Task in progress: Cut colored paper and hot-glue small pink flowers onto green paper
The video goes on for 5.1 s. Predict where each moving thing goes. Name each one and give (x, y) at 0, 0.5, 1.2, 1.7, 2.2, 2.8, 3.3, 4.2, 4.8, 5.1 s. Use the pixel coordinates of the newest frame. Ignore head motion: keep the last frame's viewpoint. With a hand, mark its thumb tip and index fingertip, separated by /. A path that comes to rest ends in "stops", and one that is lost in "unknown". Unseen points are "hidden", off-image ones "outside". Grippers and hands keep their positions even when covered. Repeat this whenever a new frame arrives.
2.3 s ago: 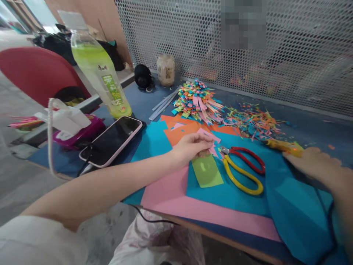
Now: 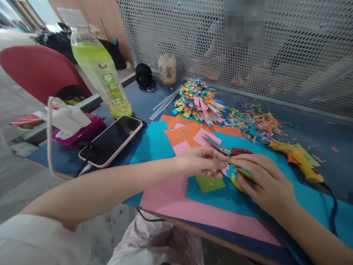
left hand: (231, 169)/(228, 161) (216, 164)/(226, 157) (228, 160)/(231, 154) (227, 161)/(229, 154) (223, 139)/(227, 147) (229, 167)/(228, 156) (226, 167)/(228, 159) (230, 168)/(229, 160) (233, 174)/(232, 161) (231, 173)/(231, 161)
right hand: (236, 170)/(229, 163) (237, 167)/(237, 168) (236, 169)/(236, 171) (236, 169)/(235, 171) (238, 166)/(237, 168) (244, 176)/(236, 173) (245, 177)/(236, 175) (245, 181)/(234, 179) (242, 188)/(230, 182) (245, 186)/(232, 182)

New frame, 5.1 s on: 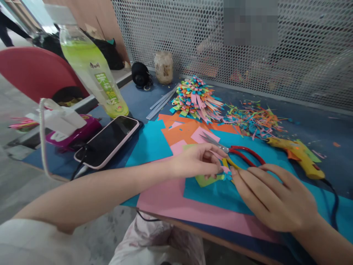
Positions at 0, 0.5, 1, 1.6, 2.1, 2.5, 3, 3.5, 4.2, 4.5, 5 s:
small pink paper flower: (227, 173) (228, 161) (228, 163) (226, 165) (226, 165) (227, 165) (227, 165) (227, 162) (230, 161) (235, 158) (229, 163)
left hand: (228, 171)/(229, 159) (216, 154)/(222, 150) (215, 152)/(224, 149) (222, 160)/(228, 151) (221, 159)/(228, 153) (221, 160)/(228, 152) (221, 161)/(229, 154) (216, 156)/(225, 144) (217, 158)/(225, 151) (213, 157)/(223, 149) (231, 165)/(224, 166)
right hand: (242, 185)/(230, 181) (233, 163)/(233, 167) (230, 165)/(232, 172) (229, 166)/(232, 173) (229, 166)/(232, 174) (230, 167)/(232, 173) (229, 166)/(231, 173) (231, 165)/(234, 172) (233, 164)/(236, 171) (236, 160)/(237, 164) (235, 166)/(234, 168)

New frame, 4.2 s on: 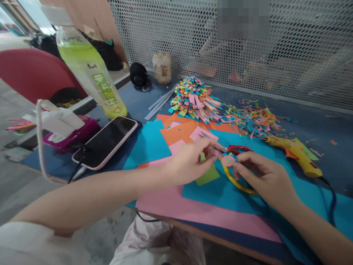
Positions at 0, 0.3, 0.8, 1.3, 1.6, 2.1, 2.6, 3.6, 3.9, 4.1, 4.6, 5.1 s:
small pink paper flower: (228, 160) (233, 157) (227, 163) (229, 164) (230, 162) (232, 158) (230, 157) (230, 158) (230, 160) (226, 161) (221, 170) (216, 174)
left hand: (215, 157)/(223, 151) (211, 157)/(221, 149) (229, 164)/(223, 165) (225, 164)/(224, 167) (224, 165)/(226, 165) (217, 159)/(228, 158) (222, 155)/(222, 153) (222, 161)/(229, 158) (228, 162)/(228, 167) (224, 157)/(224, 162) (225, 166)/(226, 168) (196, 128)/(203, 130)
right hand: (231, 163)/(234, 170) (234, 159)/(235, 163) (233, 165)/(232, 167) (234, 164)/(233, 166) (233, 162)/(232, 165) (237, 156)/(238, 163) (234, 158)/(233, 160) (235, 158)/(233, 160) (234, 161)/(232, 162) (230, 166)/(227, 165) (225, 171)/(221, 172) (219, 184)/(219, 175)

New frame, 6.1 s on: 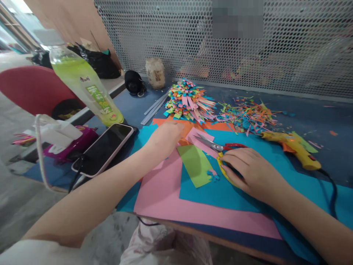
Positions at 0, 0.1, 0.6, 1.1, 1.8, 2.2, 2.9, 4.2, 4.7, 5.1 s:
right hand: (223, 165)/(218, 161) (225, 162)/(220, 157) (227, 143)/(223, 140) (219, 133)/(216, 131) (220, 127)/(216, 126) (221, 128)/(215, 124) (219, 124)/(214, 122) (223, 119)/(219, 118) (218, 122)/(218, 118) (224, 119)/(222, 117)

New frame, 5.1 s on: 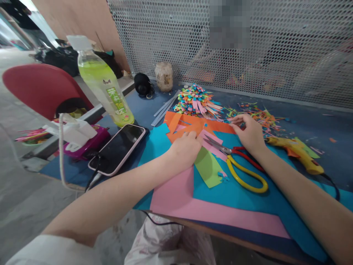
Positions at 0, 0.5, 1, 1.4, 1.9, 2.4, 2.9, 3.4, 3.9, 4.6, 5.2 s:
thin blue paper strip: hidden hidden hidden (217, 140) (220, 146) (219, 148) (218, 151) (220, 150) stops
left hand: (192, 148)/(195, 148) (192, 146)/(194, 146) (192, 147)/(197, 147) (204, 144)/(212, 149) (215, 149)/(217, 145) (213, 141)/(216, 142) (240, 212)/(254, 207) (227, 146)/(222, 139) (218, 151)/(217, 146) (212, 150)/(215, 153) (217, 149)/(215, 152)
right hand: (231, 123)/(230, 122) (233, 123)/(231, 122) (226, 127)/(229, 125) (220, 142)/(224, 137) (225, 149)/(228, 145) (225, 150)/(227, 148) (225, 151)/(227, 149) (224, 152)/(227, 149) (224, 151)/(227, 146) (231, 148)/(233, 145) (225, 150)/(229, 147)

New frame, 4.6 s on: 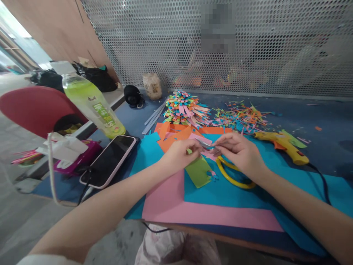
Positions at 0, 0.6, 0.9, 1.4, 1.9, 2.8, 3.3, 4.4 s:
thin blue paper strip: (208, 147) (208, 149) (208, 153) (207, 153) (208, 151) (201, 146) (200, 145) (187, 131)
left hand: (200, 151)/(203, 154) (203, 150)/(203, 153) (206, 150)/(205, 152) (209, 153)/(206, 153) (207, 152)/(203, 154) (204, 147)/(197, 150) (203, 146)/(197, 150) (189, 132)/(188, 135)
right hand: (215, 147)/(218, 144) (211, 150)/(215, 147) (209, 156)/(212, 151) (209, 154)/(211, 150) (208, 152)/(214, 150) (232, 159)/(230, 152) (235, 165)/(229, 156) unknown

